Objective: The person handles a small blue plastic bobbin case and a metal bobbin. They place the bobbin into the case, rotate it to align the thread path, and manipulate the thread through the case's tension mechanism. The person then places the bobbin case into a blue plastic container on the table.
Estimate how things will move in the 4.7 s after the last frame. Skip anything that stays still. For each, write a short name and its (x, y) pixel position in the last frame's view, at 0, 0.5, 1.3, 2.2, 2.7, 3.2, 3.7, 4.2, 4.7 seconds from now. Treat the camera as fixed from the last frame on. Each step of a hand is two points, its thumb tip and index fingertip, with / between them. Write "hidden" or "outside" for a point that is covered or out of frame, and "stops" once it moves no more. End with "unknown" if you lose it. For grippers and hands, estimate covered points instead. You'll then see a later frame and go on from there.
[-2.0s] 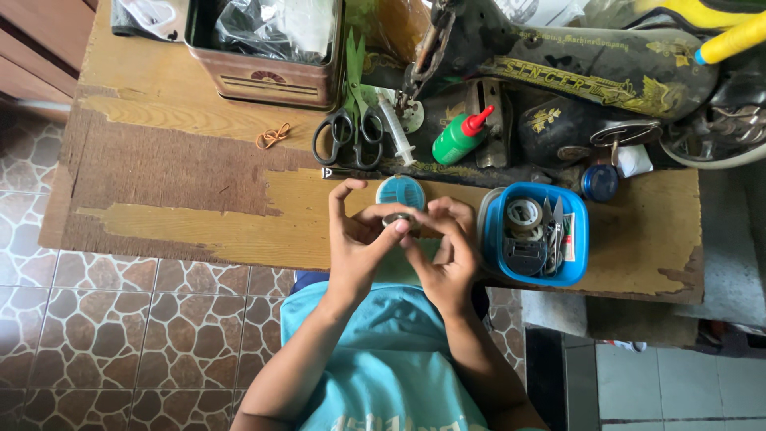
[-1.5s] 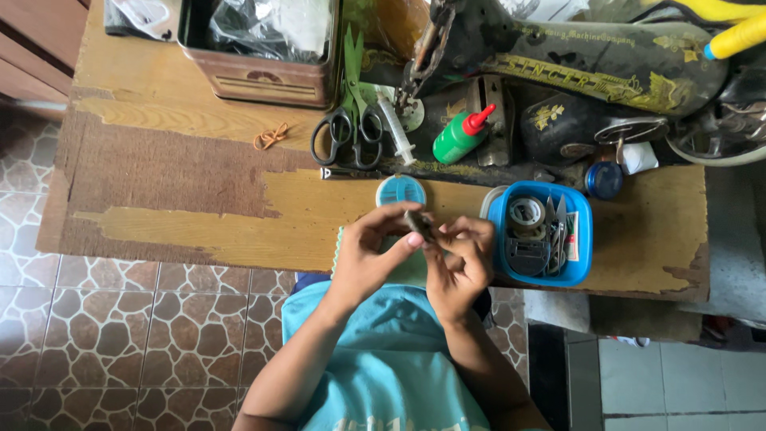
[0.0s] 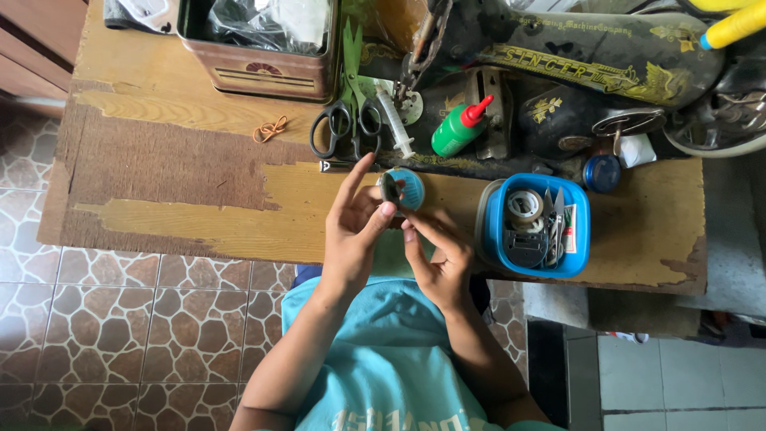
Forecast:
left hand: (392, 209)/(371, 156) (392, 209)/(355, 153) (391, 208)/(347, 151) (384, 205)/(337, 150) (375, 202)/(343, 152) (383, 209)/(351, 154) (379, 206)/(365, 168) (377, 206)/(357, 167) (383, 210)/(356, 169)
right hand: (408, 228)/(404, 205) (398, 235)/(395, 211) (404, 234)/(400, 216) (401, 232)/(410, 192) (401, 231)/(405, 195) (403, 232)/(406, 195) (398, 236)/(397, 209) (393, 238)/(385, 207) (393, 238)/(381, 214)

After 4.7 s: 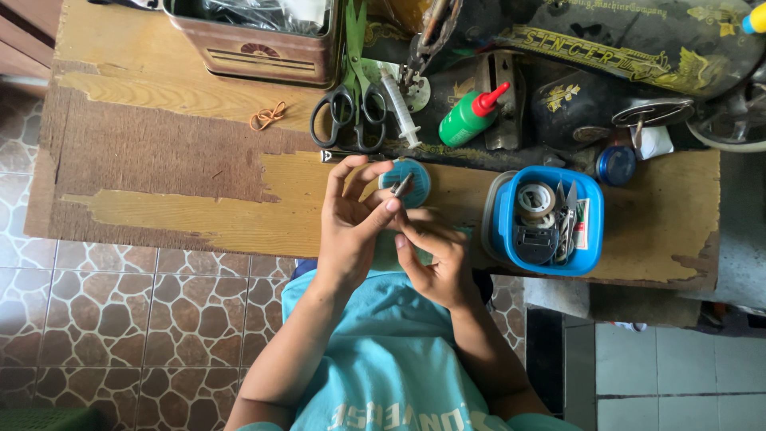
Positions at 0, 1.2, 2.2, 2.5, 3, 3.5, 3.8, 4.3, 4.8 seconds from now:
round metal disc with a stem: (403, 186) (401, 197) (422, 218) (422, 211) (423, 208) (401, 194) (399, 192) (412, 208) (415, 206)
left hand: (392, 205)/(364, 160) (399, 216)/(360, 159) (418, 242)/(392, 166) (419, 230)/(400, 177) (422, 237)/(400, 177) (403, 214)/(376, 165) (403, 214)/(375, 163) (418, 230)/(390, 171) (418, 224)/(388, 166)
right hand: (401, 234)/(391, 209) (407, 224)/(419, 186) (402, 231)/(421, 186) (407, 228)/(428, 187) (407, 235)/(438, 185) (409, 228)/(407, 205) (403, 229)/(399, 216) (404, 236)/(425, 188) (416, 227)/(433, 193)

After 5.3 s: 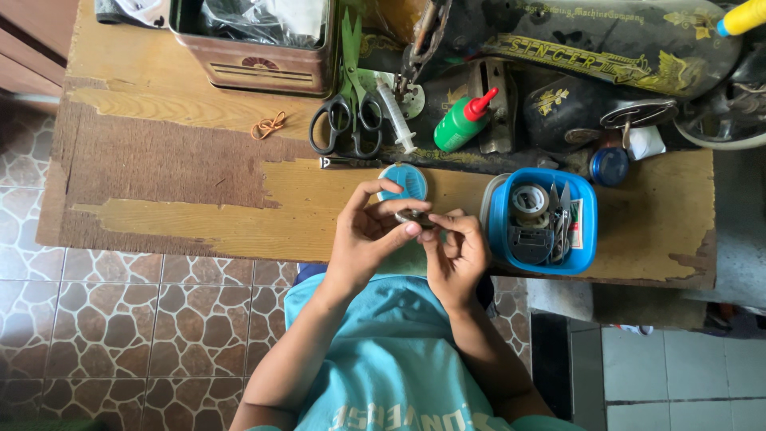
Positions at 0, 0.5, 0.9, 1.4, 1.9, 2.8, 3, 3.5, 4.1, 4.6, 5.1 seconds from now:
round metal disc with a stem: (414, 218) (439, 207) (427, 208) (420, 215) (410, 219) (394, 196) (395, 197) (395, 191) (405, 204) (403, 206) (410, 217)
left hand: (414, 227)/(399, 190) (415, 220)/(416, 203) (429, 238)/(421, 187) (428, 242)/(419, 193) (422, 247)/(416, 195) (396, 217)/(392, 173) (397, 217)/(391, 172) (399, 209)/(374, 163) (411, 223)/(375, 170) (408, 224)/(365, 172) (411, 230)/(376, 173)
right hand: (425, 231)/(435, 219) (443, 226)/(457, 225) (421, 231)/(444, 221) (405, 239)/(438, 210) (397, 248)/(426, 201) (409, 237)/(409, 219) (406, 236)/(401, 211) (404, 229)/(423, 192) (407, 230)/(419, 187) (396, 237)/(417, 189) (414, 233)/(432, 210)

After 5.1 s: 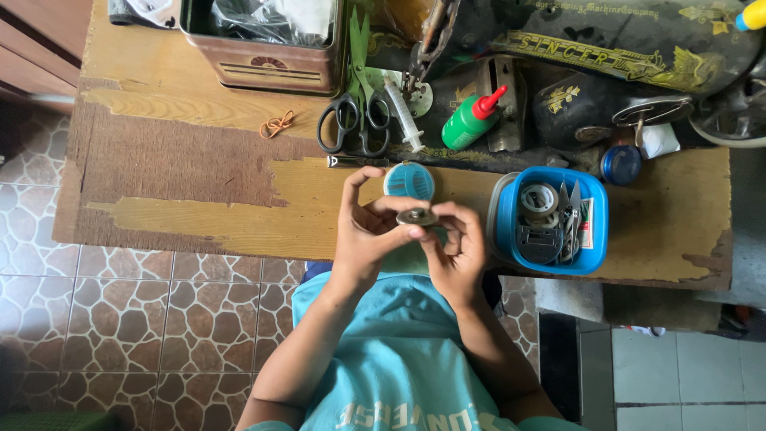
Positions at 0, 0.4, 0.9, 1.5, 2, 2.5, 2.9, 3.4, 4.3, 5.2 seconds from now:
round metal disc with a stem: (416, 217) (417, 225) (416, 227) (413, 224) (436, 214) (432, 229) (433, 244) (433, 238) (422, 209) (417, 202)
left hand: (418, 230)/(383, 173) (414, 214)/(409, 213) (408, 209)/(406, 200) (407, 210)/(403, 192) (440, 249)/(434, 194) (444, 258)/(440, 200) (445, 270)/(444, 220) (442, 269)/(434, 216) (438, 234)/(421, 187) (427, 224)/(420, 176)
right hand: (421, 233)/(439, 209) (419, 243)/(435, 230) (415, 241)/(431, 205) (401, 246)/(417, 200) (454, 232)/(435, 197) (453, 242)/(431, 217) (456, 250)/(429, 220) (454, 250)/(432, 215) (467, 236)/(432, 198) (429, 238)/(447, 189)

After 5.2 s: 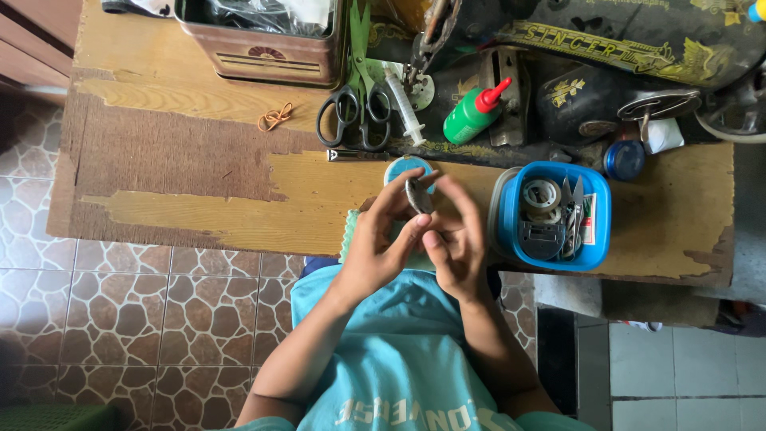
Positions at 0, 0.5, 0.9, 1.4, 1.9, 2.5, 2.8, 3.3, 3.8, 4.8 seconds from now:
round metal disc with a stem: (418, 198) (423, 202) (426, 205) (419, 202) (418, 204) (432, 211) (423, 204) (413, 202) hidden hidden
left hand: (427, 220)/(421, 171) (435, 229)/(428, 181) (440, 232)/(425, 183) (433, 230)/(419, 181) (431, 229)/(416, 181) (444, 239)/(431, 191) (437, 230)/(423, 182) (425, 227)/(408, 179) (420, 211)/(420, 201) (443, 215)/(433, 204)
right hand: (430, 234)/(448, 185) (419, 247)/(427, 203) (410, 248)/(422, 204) (418, 250)/(433, 190) (426, 232)/(454, 179) (435, 249)/(481, 196) (430, 242)/(441, 198) (442, 230)/(472, 191) (475, 214)/(467, 193) (539, 246)/(506, 250)

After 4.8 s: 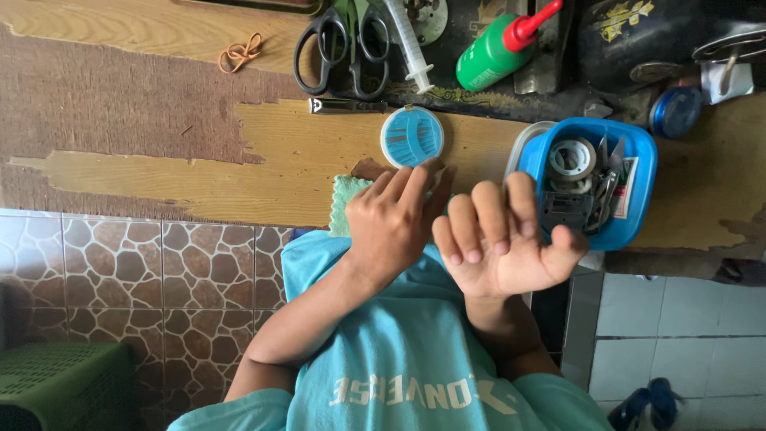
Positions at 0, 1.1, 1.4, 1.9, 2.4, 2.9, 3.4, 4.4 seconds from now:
left hand: (447, 180)/(435, 167) (433, 173)/(428, 147) (438, 182)/(456, 136) (415, 201)/(444, 167) (417, 240)/(412, 221) (406, 279)/(367, 180) (411, 284)/(365, 183) (319, 263)/(355, 146)
right hand: (570, 234)/(525, 233) (430, 237)/(436, 211) (419, 259)/(439, 215) (410, 248)/(430, 206) (410, 250)/(423, 202) (399, 249)/(421, 199) stops

